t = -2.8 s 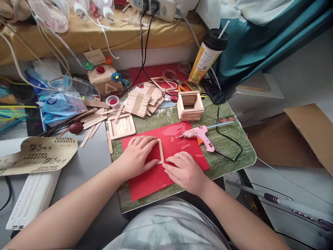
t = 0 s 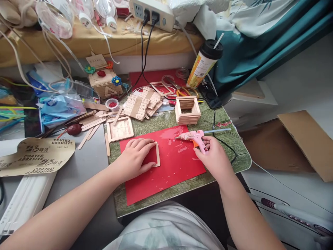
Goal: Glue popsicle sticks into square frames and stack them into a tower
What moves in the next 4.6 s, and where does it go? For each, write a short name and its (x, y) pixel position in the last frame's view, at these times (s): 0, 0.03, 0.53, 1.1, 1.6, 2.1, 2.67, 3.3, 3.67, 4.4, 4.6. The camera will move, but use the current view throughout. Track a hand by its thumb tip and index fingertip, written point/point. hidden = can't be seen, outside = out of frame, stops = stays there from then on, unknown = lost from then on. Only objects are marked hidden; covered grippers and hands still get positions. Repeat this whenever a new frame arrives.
pink hot glue gun: (196, 138) (196, 137) (195, 140) (182, 143) (178, 145) (177, 145) (177, 145) (179, 144) (182, 148) (179, 163) (179, 163)
right hand: (197, 149)/(202, 139) (197, 148)/(202, 139) (196, 150)/(193, 139) (177, 149)/(174, 145) (172, 151)/(169, 144) (172, 150)/(168, 144) (172, 150)/(169, 145) (173, 150)/(170, 145) (175, 153)/(171, 147) (174, 166)/(165, 164) (174, 166)/(166, 164)

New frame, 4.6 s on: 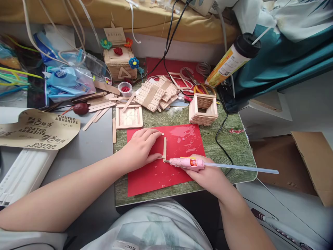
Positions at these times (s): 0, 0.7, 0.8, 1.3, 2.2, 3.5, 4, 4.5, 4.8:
pink hot glue gun: (190, 163) (190, 163) (190, 163) (192, 161) (209, 139) (214, 140) stops
left hand: (161, 154)/(163, 135) (161, 154)/(163, 135) (161, 154)/(163, 135) (161, 154)/(163, 136) (162, 158)/(163, 136) (162, 159)/(168, 137) (162, 159)/(167, 137) (163, 154)/(166, 139) (162, 154)/(168, 142)
right hand: (183, 165)/(174, 161) (183, 165)/(174, 162) (182, 165)/(174, 162) (184, 164)/(176, 160) (202, 152)/(198, 145) (174, 153)/(163, 147) (171, 163)/(165, 159) (170, 161)/(164, 160) (169, 162)/(164, 162)

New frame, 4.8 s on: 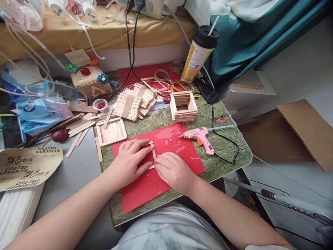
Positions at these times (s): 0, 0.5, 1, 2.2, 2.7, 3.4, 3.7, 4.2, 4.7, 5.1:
square popsicle stick frame: (146, 156) (145, 157) (145, 157) (146, 156) (146, 155) (146, 157) (142, 160) (147, 168) (148, 168) (141, 157)
left hand: (150, 161)/(155, 147) (151, 162)/(154, 148) (151, 161)/(154, 148) (152, 161)/(154, 147) (148, 157)/(155, 148) (146, 155)/(153, 147) (143, 148)/(146, 145) (140, 162)/(147, 160) (139, 165)/(149, 163) (134, 153)/(139, 146)
right hand: (158, 168)/(154, 168) (159, 168)/(154, 164) (162, 171)/(154, 169) (159, 166)/(152, 164) (159, 167)/(154, 168) (161, 161)/(157, 162) (162, 159)/(161, 158) (154, 167)/(151, 163) (152, 167)/(154, 164) (154, 161)/(153, 148)

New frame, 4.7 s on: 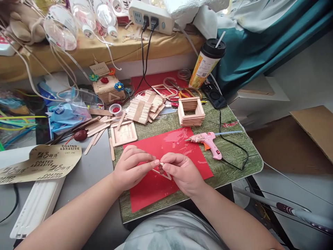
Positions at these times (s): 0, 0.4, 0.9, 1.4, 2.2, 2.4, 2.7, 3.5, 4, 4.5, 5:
square popsicle stick frame: (158, 167) (152, 158) (152, 157) (154, 158) (159, 157) (157, 159) (159, 158) (149, 167) (148, 169) (148, 170) (158, 150)
left hand: (149, 165)/(159, 163) (145, 154)/(150, 147) (143, 151)/(146, 148) (144, 154)/(143, 155) (145, 154)/(147, 152) (145, 152)/(146, 150) (146, 151)/(146, 150) (143, 146)/(144, 146) (146, 148)/(144, 152) (145, 149)/(140, 154) (141, 144)/(140, 150)
right hand: (162, 167)/(163, 164) (164, 162)/(162, 149) (168, 155)/(168, 152) (170, 155)/(172, 155) (173, 154)/(174, 153) (172, 154)/(173, 153) (172, 154)/(172, 152) (168, 158)/(169, 169) (166, 163)/(169, 174) (165, 163)/(169, 173) (176, 152)/(173, 158)

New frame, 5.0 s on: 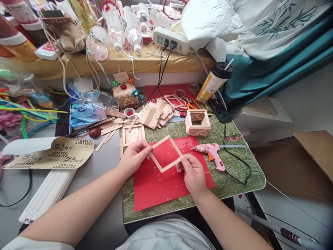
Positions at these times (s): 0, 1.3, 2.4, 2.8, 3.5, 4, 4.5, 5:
square popsicle stick frame: (166, 153) (174, 168) (196, 113) (196, 115) (194, 117) (196, 119) stops
left hand: (152, 146)/(149, 152) (155, 155)/(152, 162) (156, 155)/(153, 164) (156, 156)/(153, 164) (156, 156)/(153, 164) (157, 156)/(154, 163) (160, 163)/(160, 163) (140, 158)/(141, 158)
right hand: (183, 157)/(179, 163) (180, 181)/(173, 150) (197, 131)/(189, 108) (199, 132)/(192, 107) (194, 134)/(185, 107) (195, 133)/(192, 102) (176, 177)/(170, 179) (176, 183)/(176, 187)

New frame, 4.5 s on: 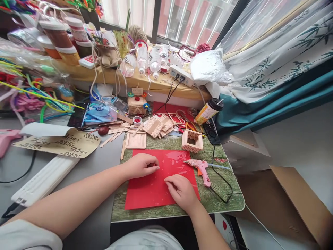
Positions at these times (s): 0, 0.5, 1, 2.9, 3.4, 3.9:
left hand: (157, 168)/(155, 168) (140, 159)/(140, 160) (125, 159)/(120, 159) (123, 139)/(121, 133) unknown
right hand: (168, 183)/(163, 184) (167, 189)/(167, 193) (170, 191)/(169, 194) (170, 191)/(166, 191) stops

